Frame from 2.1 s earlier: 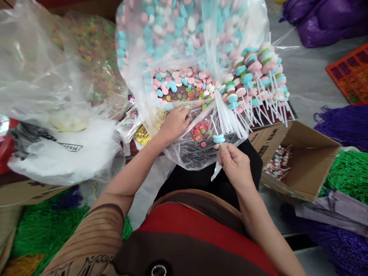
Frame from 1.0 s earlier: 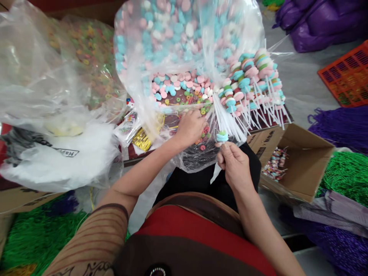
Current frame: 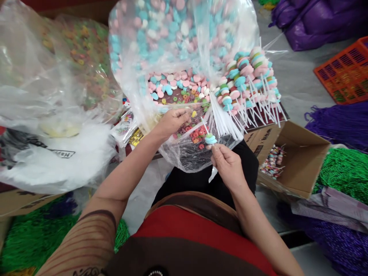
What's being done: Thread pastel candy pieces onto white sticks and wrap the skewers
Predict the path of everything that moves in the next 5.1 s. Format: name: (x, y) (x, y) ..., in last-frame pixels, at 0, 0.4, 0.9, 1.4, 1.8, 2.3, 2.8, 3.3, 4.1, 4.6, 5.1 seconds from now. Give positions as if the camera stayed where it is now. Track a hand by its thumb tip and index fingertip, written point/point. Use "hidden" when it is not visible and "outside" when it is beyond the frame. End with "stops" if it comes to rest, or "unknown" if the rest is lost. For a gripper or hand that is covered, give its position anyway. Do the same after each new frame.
white stick with blue candy stack: (210, 140) (209, 142) (214, 137) (216, 139) (214, 140) (214, 140) (210, 142) (212, 146) (226, 140) (218, 141) (215, 141)
yellow candy ring: (190, 112) (200, 120) (214, 132) (216, 133) (214, 135) (213, 134) (208, 136) (209, 138) (225, 136) (217, 138) (215, 139)
blue and white candy piece: hidden hidden hidden hidden hidden (173, 92) (200, 116) (202, 123) (224, 131) (216, 134) (213, 134)
left hand: (193, 112)/(192, 120) (199, 119)/(199, 123) (198, 112)/(198, 118) (169, 96)/(169, 87) (164, 98)/(164, 91) (175, 95)/(174, 94) (201, 114)/(199, 114) (204, 125)/(203, 119) (187, 117)/(189, 118) (185, 130)/(185, 130) (182, 118)/(183, 120)
right hand: (211, 145)/(207, 152) (211, 149)/(205, 153) (213, 141)/(209, 149) (216, 144)/(210, 151) (214, 145)/(209, 152) (215, 146)/(209, 153) (213, 149)/(205, 154) (215, 152)/(206, 158) (226, 144)/(218, 152) (219, 147)/(213, 154) (217, 148)/(211, 154)

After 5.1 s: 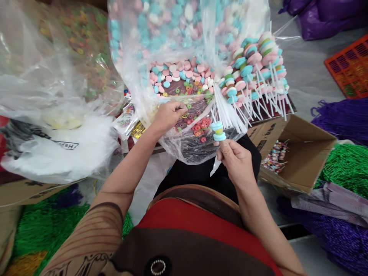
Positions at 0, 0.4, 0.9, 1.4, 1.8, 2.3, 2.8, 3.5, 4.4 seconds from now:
white stick with blue candy stack: (219, 133) (219, 133) (205, 135) (208, 136) (215, 132) (215, 133) (217, 133) (228, 118) (231, 119)
yellow candy ring: (219, 131) (218, 130) (205, 132) (207, 133) (215, 131) (215, 133) (217, 133) (228, 117) (231, 119)
blue and white candy piece: (217, 126) (217, 126) (203, 127) (205, 129) (215, 126) (214, 128) (216, 128) (229, 110) (231, 113)
red candy ring: hidden hidden (193, 111) (202, 119) (214, 122) (214, 123) (216, 122) (229, 103) (231, 105)
pink and blue candy piece: hidden hidden hidden hidden hidden hidden hidden (199, 100) (221, 129)
left hand: (184, 111)/(186, 113) (189, 117)/(189, 118) (193, 104)/(191, 110) (204, 120)/(202, 115) (196, 101)/(200, 96) (165, 86)/(169, 82) (159, 88)/(161, 88) (201, 100)/(194, 98) (229, 135)/(221, 128)
right hand: (220, 140)/(214, 147) (220, 140)/(213, 148) (210, 145)/(202, 149) (210, 146)/(204, 150) (215, 139)/(211, 147) (216, 141)/(211, 149) (217, 142)/(211, 149) (223, 129)/(221, 142) (226, 131)/(222, 142)

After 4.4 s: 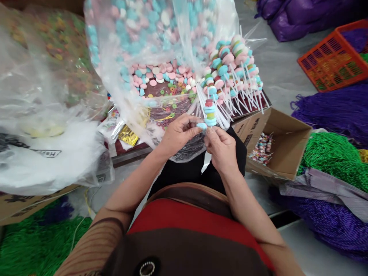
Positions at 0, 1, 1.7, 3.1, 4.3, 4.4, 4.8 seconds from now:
white stick with blue candy stack: (210, 115) (201, 140) (201, 138) (239, 42) hidden hidden hidden
yellow candy ring: (210, 115) (201, 139) (201, 138) hidden hidden hidden hidden
blue and white candy piece: (209, 110) (198, 135) (199, 134) hidden hidden hidden hidden
red candy ring: (209, 103) (196, 129) (196, 129) hidden hidden hidden hidden
pink and blue candy piece: (202, 126) (189, 115) (191, 117) hidden hidden hidden hidden
left hand: (208, 130)/(202, 125) (193, 114)/(191, 111) (194, 118)/(193, 113) (176, 122)/(176, 110) (174, 120)/(178, 114) (174, 119)/(177, 112) (179, 123)/(182, 117)
right hand: (206, 127)/(206, 138) (202, 152)/(195, 156) (205, 151)/(197, 154) (246, 55)/(238, 71) unknown

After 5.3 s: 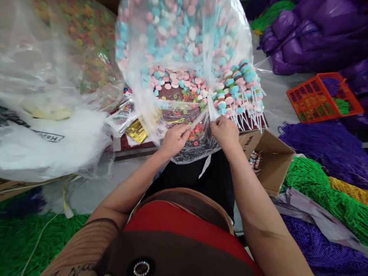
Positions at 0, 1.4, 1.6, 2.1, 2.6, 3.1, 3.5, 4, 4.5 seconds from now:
white stick with pink candy stack: hidden (212, 145) (213, 149) (210, 153) (208, 127) (207, 116) (216, 125) (213, 126) (217, 130)
pink and white candy piece: hidden hidden hidden hidden (178, 90) (191, 107) (202, 121) stops
left hand: (188, 131)/(194, 128) (184, 81)/(180, 77) (176, 80)/(181, 77) (167, 88)/(169, 86) (179, 86)/(184, 90) (201, 111)/(205, 111) (160, 92)/(163, 93) (199, 119)/(199, 117) (203, 123)/(201, 119)
right hand: (215, 123)/(214, 124) (212, 141)/(205, 144) (211, 144)/(204, 147) (206, 145)/(199, 142) (204, 126)/(200, 128) (194, 119)/(195, 119) (202, 121)/(204, 124) (200, 124)/(202, 125) (208, 129)/(205, 125)

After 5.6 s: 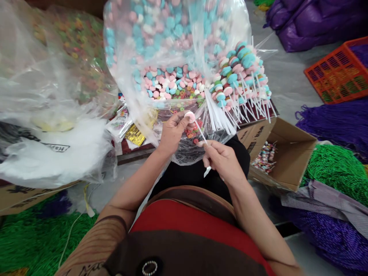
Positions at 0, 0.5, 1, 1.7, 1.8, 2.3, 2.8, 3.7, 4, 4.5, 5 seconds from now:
white stick with pink candy stack: (203, 138) (239, 134) (246, 145) (213, 151) (210, 149) (211, 151) (218, 155) (218, 141) (217, 141) (202, 146) (204, 142)
pink and white candy piece: (190, 117) (201, 127) (200, 127) (195, 123) (196, 123) (199, 126) (215, 140) (218, 139) (217, 139) (202, 145) (204, 141)
left hand: (193, 113)/(190, 114) (205, 125)/(200, 123) (203, 127)/(199, 123) (197, 121)/(195, 117) (198, 122)/(197, 118) (202, 129)/(201, 121) (212, 142)/(219, 136) (173, 121)/(174, 123) (173, 123)/(174, 123) (176, 128)/(177, 127) (185, 117)/(184, 115)
right hand: (202, 141)/(195, 146) (235, 128)/(232, 130) (227, 136)/(221, 135) (211, 150)/(206, 138) (209, 151)/(203, 139) (207, 149)/(200, 149) (211, 143)/(211, 152) (216, 142)/(212, 149) (216, 143)/(211, 149) (202, 150)/(198, 156) unknown

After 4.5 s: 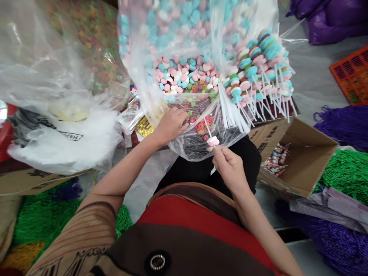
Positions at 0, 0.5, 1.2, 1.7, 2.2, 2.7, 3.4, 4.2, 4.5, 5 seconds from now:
white stick with pink candy stack: (213, 143) (216, 138) (220, 132) (219, 135) (219, 136) (227, 130) (236, 112) (235, 118) (216, 145) (220, 146)
pink and white candy piece: (213, 142) (216, 138) (220, 131) (219, 135) (219, 136) (227, 130) (236, 111) (235, 117) (216, 146) (220, 146)
dark red candy ring: hidden (195, 113) (220, 125) (219, 129) (219, 130) (228, 124) (238, 103) (237, 107) (214, 138) (217, 139)
left hand: (186, 123)/(186, 122) (198, 111)/(196, 110) (209, 117)/(213, 115) (176, 95)/(177, 93) (179, 85)/(181, 83) (175, 84)/(179, 83) (214, 112)/(206, 111) (215, 115)/(207, 113) (212, 113)/(207, 110) (216, 120)/(210, 114)

